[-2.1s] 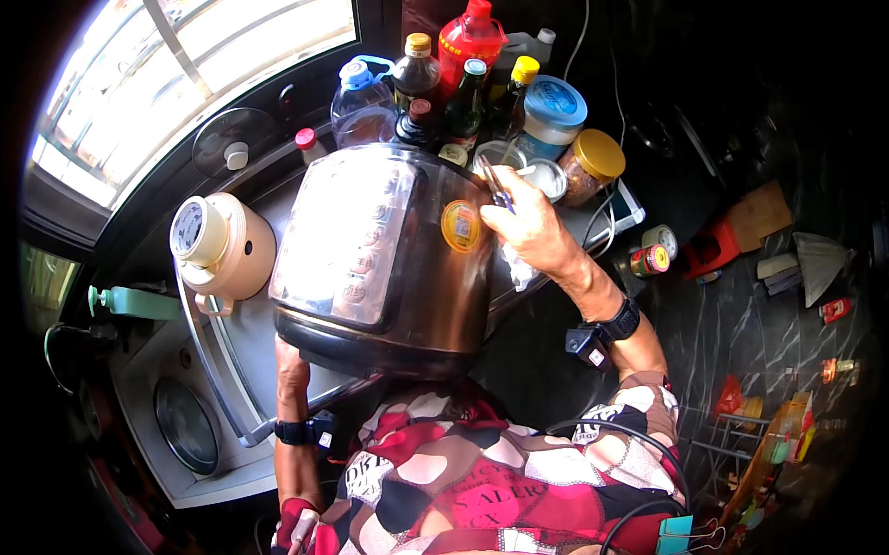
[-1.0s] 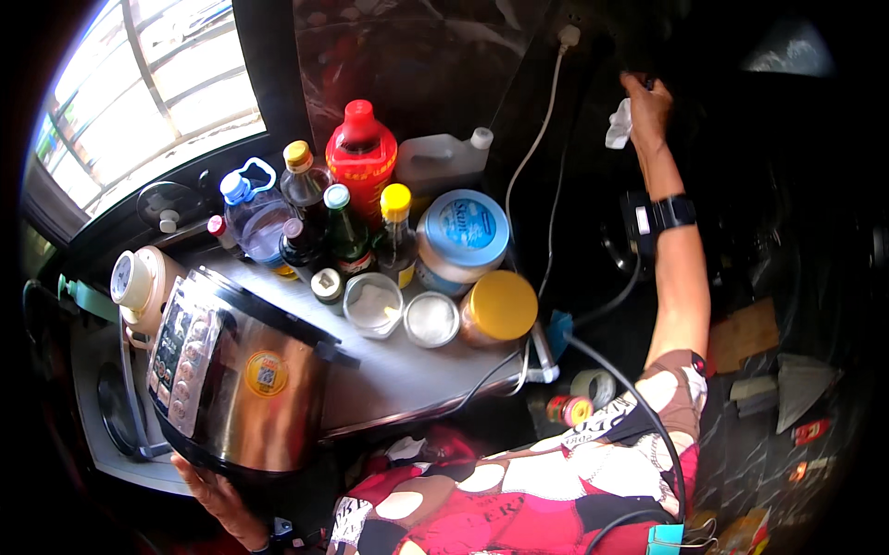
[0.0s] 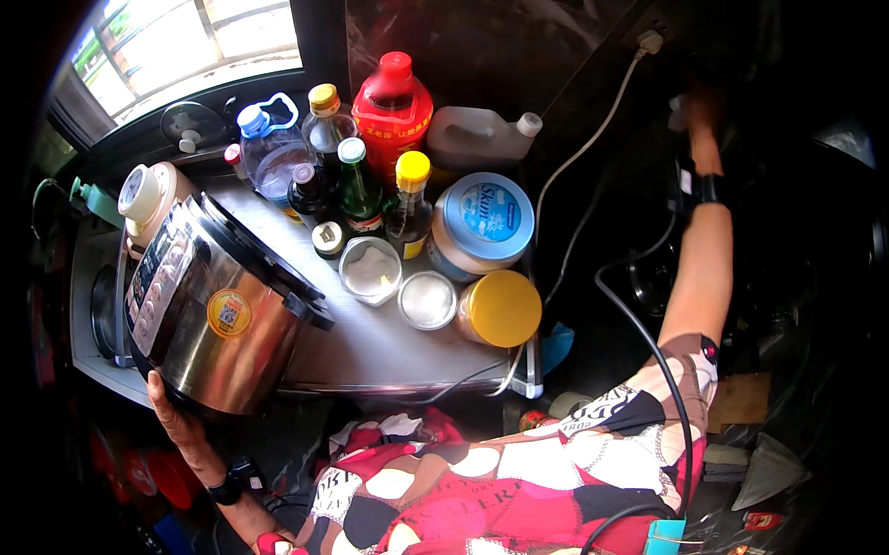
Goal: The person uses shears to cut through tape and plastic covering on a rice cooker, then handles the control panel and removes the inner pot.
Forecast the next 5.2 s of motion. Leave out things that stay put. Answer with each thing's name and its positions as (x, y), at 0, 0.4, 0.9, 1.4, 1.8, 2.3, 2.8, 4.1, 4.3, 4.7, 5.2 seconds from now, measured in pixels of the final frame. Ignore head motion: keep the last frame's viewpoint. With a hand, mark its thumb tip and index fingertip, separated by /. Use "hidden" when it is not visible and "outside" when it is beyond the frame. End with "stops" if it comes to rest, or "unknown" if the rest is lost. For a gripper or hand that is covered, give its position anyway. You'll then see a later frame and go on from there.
stainless steel rice cooker: (219, 308) (216, 306) (230, 303) (208, 328) (208, 319) (212, 317) (250, 332) (191, 320) (197, 320) (190, 318) (189, 325)
small blue-handled shears: hidden hidden hidden (478, 427) (479, 405) (344, 364) (362, 408) (274, 291) (271, 274) (279, 290) (324, 288)
crumpled white tissue: (678, 112) (689, 256) (661, 454) (485, 460) (469, 458) (334, 422) (349, 445) (271, 375) (271, 368) (275, 366) (336, 361)
black power cord: (574, 239) (568, 273) (589, 447) hidden hidden hidden hidden hidden hidden hidden hidden
left hand: (149, 375)/(164, 352) (140, 376)/(156, 351) (150, 356)/(163, 333) (170, 376)/(157, 320) (169, 365)/(165, 307) (153, 364)/(160, 311) (125, 333)/(114, 292) (207, 297)/(258, 224) (214, 296)/(261, 225) (210, 300)/(264, 227) (221, 294)/(244, 274)
right hand: (680, 63)/(697, 65) (702, 196)/(702, 200) (735, 439)/(734, 401) (474, 433)/(482, 421) (457, 427)/(459, 413) (310, 376)/(328, 332) (335, 416)/(350, 378) (235, 307)/(273, 307) (235, 301)/(272, 306) (247, 307)/(277, 287) (316, 306)/(319, 267)

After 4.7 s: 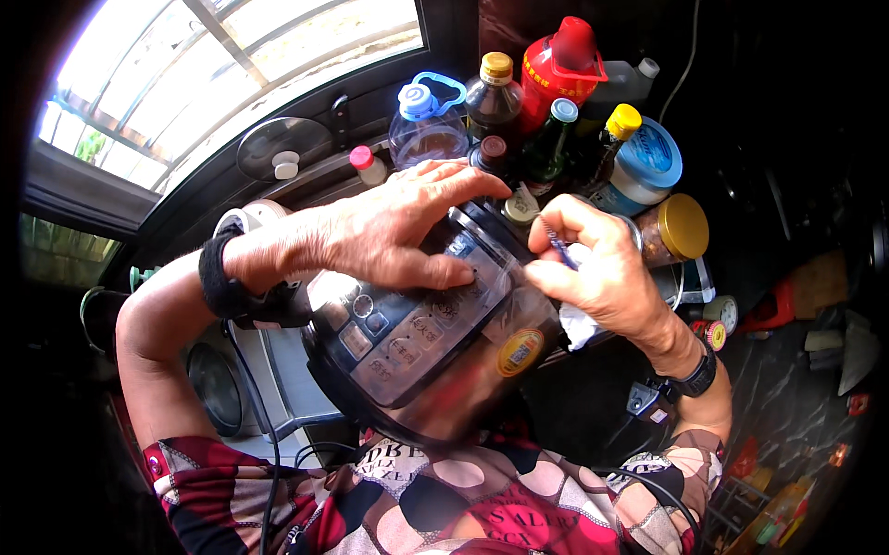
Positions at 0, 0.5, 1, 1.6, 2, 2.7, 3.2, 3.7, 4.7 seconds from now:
stainless steel rice cooker: (431, 322) (439, 330) (435, 335) (430, 333) (434, 335) (421, 315) (412, 319) (411, 326) (409, 326)
small blue-handled shears: (558, 246) (601, 229) (563, 251) (584, 231) (595, 249) (535, 225) (532, 243) (530, 243) (520, 246)
crumpled white tissue: (578, 323) (635, 292) (602, 248) (618, 242) (653, 269) (567, 183) (555, 195) (547, 198) (538, 200)
left hand: (468, 287)/(498, 190) (494, 271)/(501, 244) (494, 260)/(495, 251) (502, 268)/(495, 253) (502, 268)/(500, 243) (471, 236)/(470, 199) (475, 237)/(474, 195) (478, 243)/(479, 195) (469, 243)/(472, 195)
right hand: (531, 274)/(541, 246) (597, 249)/(586, 212) (567, 274)/(556, 238) (586, 261)/(574, 222) (608, 270)/(576, 244) (555, 246)/(541, 216) (555, 269)/(533, 232) (555, 273)/(528, 237) (544, 276)/(527, 241)

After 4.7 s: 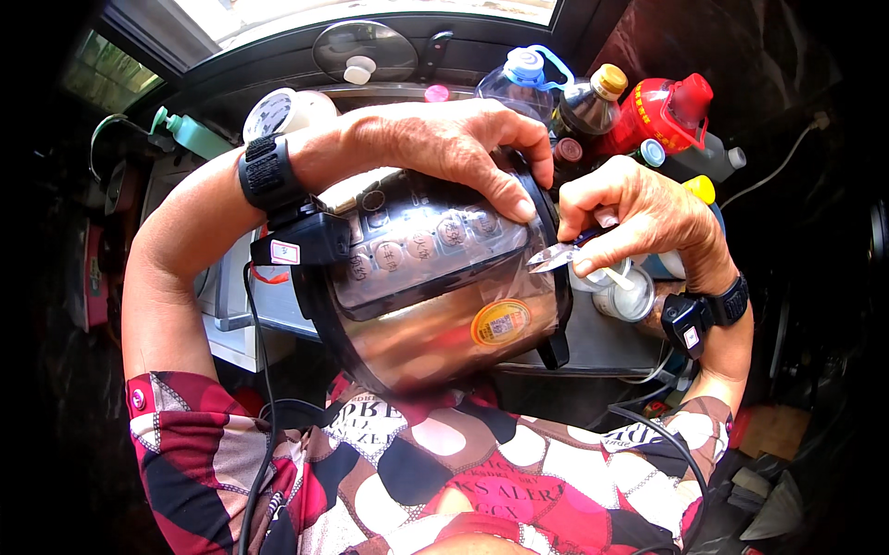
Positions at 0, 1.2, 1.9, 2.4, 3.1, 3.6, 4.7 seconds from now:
small blue-handled shears: (569, 250) (588, 245) (588, 246) (581, 241) (574, 235) (574, 243) (572, 247)
crumpled white tissue: (606, 218) (601, 317) (596, 320) (597, 320) (592, 316) (587, 319) (585, 323)
left hand: (533, 225)/(545, 182) (551, 229)/(556, 185) (551, 232)/(555, 187) (544, 234)/(551, 190) (544, 219)/(544, 187) (505, 154)/(510, 109) (427, 301)/(490, 236)
right hand: (581, 287)/(576, 249) (549, 275)/(572, 237) (563, 266)/(575, 245) (544, 267)/(564, 241) (547, 251)/(559, 241) (553, 256)/(562, 252) (548, 264)/(559, 254)

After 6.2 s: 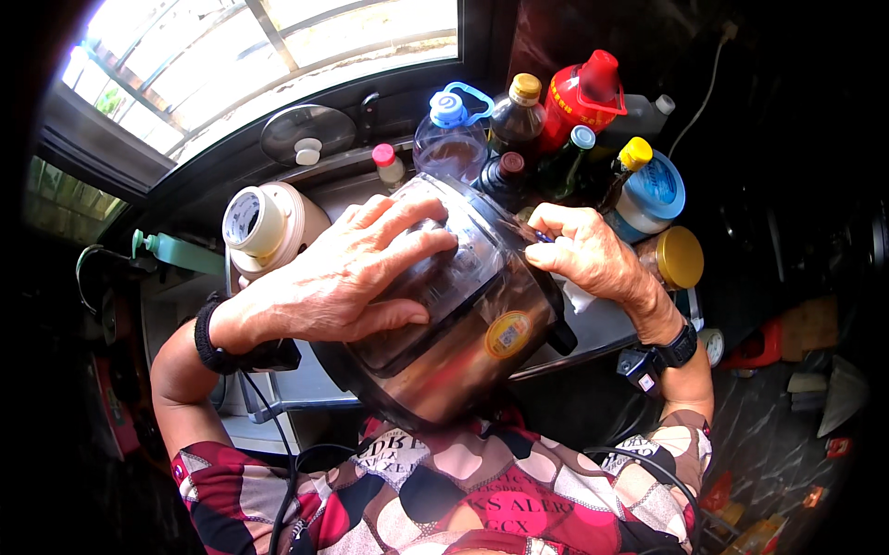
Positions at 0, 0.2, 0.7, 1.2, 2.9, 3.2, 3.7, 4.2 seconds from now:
stainless steel rice cooker: (438, 302) (438, 303) (433, 303) (444, 301) (460, 316) (451, 316) (454, 324) (467, 330)
small blue-handled shears: (539, 236) (536, 233) (538, 228) (569, 252) (571, 287) (564, 282) (577, 282) (592, 413)
crumpled white tissue: (578, 296) (577, 296) (577, 289) (605, 334) (589, 293) (583, 282) (595, 285) (583, 405)
left hand: (422, 318)/(453, 244) (424, 320)/(456, 246) (423, 329)/(446, 242) (383, 251)/(393, 224) (481, 361)/(513, 251) (477, 355)/(497, 253) (471, 355)/(482, 252) (450, 199)/(454, 221)
right hand: (522, 258)/(526, 247) (516, 250)/(529, 247) (508, 245)/(525, 245) (566, 262)/(570, 279) (552, 292)/(547, 246) (550, 290)/(537, 243) (557, 288)/(558, 249) (583, 407)/(605, 359)

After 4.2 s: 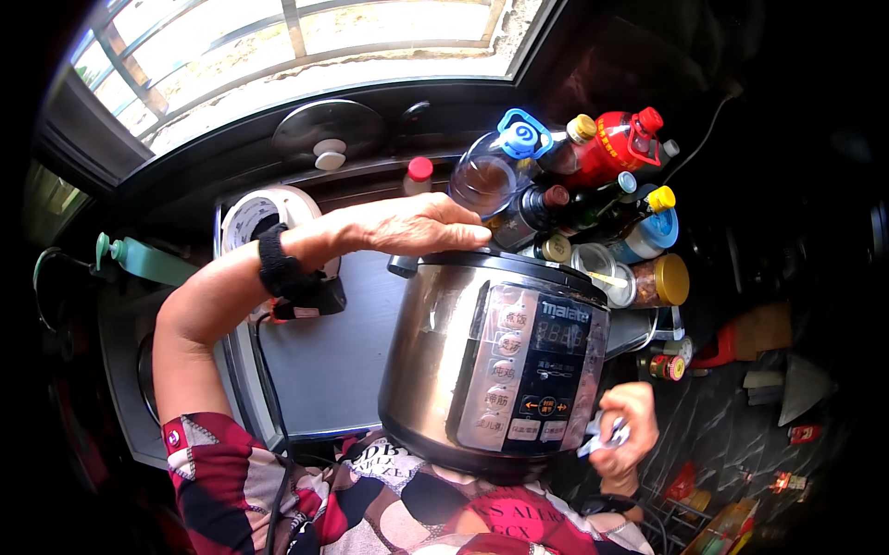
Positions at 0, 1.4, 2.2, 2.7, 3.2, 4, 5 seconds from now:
stainless steel rice cooker: (493, 364) (459, 365) (463, 358) (469, 359) (464, 357) (466, 356) (473, 353)
small blue-handled shears: (606, 436) (557, 234) (536, 230) (533, 230) stops
crumpled white tissue: (597, 429) (596, 186) (566, 168) (553, 159) (541, 159) (542, 156) (548, 159)
left hand: (487, 231)/(473, 246) (491, 304)/(489, 254) (494, 281)/(504, 243) (503, 277)/(512, 241) (497, 274)/(521, 241) (501, 280)/(518, 249) (507, 279)/(530, 244)
right hand: (602, 432)/(614, 386) (571, 246)/(566, 226) (543, 237)/(543, 232) (539, 233)/(539, 232) (533, 235)/(535, 232) (536, 228)/(537, 229) (533, 235)/(540, 227)

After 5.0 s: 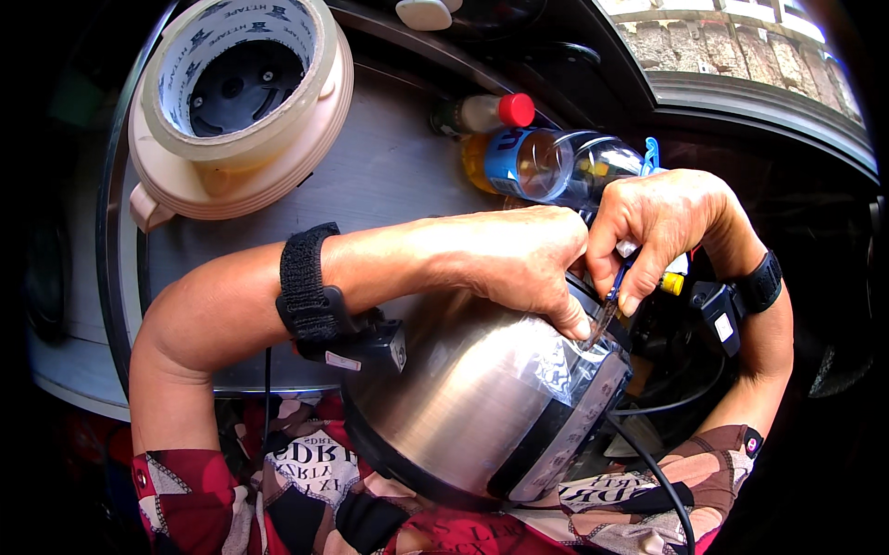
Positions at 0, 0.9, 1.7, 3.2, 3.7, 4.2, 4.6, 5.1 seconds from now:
stainless steel rice cooker: (486, 388) (494, 387) (504, 389) (514, 383) (514, 390) (508, 396) (495, 396) (490, 394)
small blue-handled shears: (610, 302) (645, 276) (588, 430) (608, 412) (614, 400) (626, 394) (644, 368) (638, 380)
crumpled white tissue: (675, 264) (712, 294) hidden (633, 412) (635, 405) (642, 400) (654, 381) (647, 390)
left hand: (571, 340)/(581, 297) (576, 333)/(568, 262) (513, 350)/(565, 341) (533, 376)/(590, 332) (555, 361)/(586, 329) (579, 350)/(596, 317) (587, 338)/(590, 276) (581, 339)/(566, 288)
right hand: (624, 319)/(617, 302) (655, 314)/(652, 272) (578, 409)/(609, 380) (587, 402)/(625, 354) (599, 400)/(612, 346) (608, 400)/(614, 351) (616, 389)/(612, 346) (611, 392)/(612, 349)

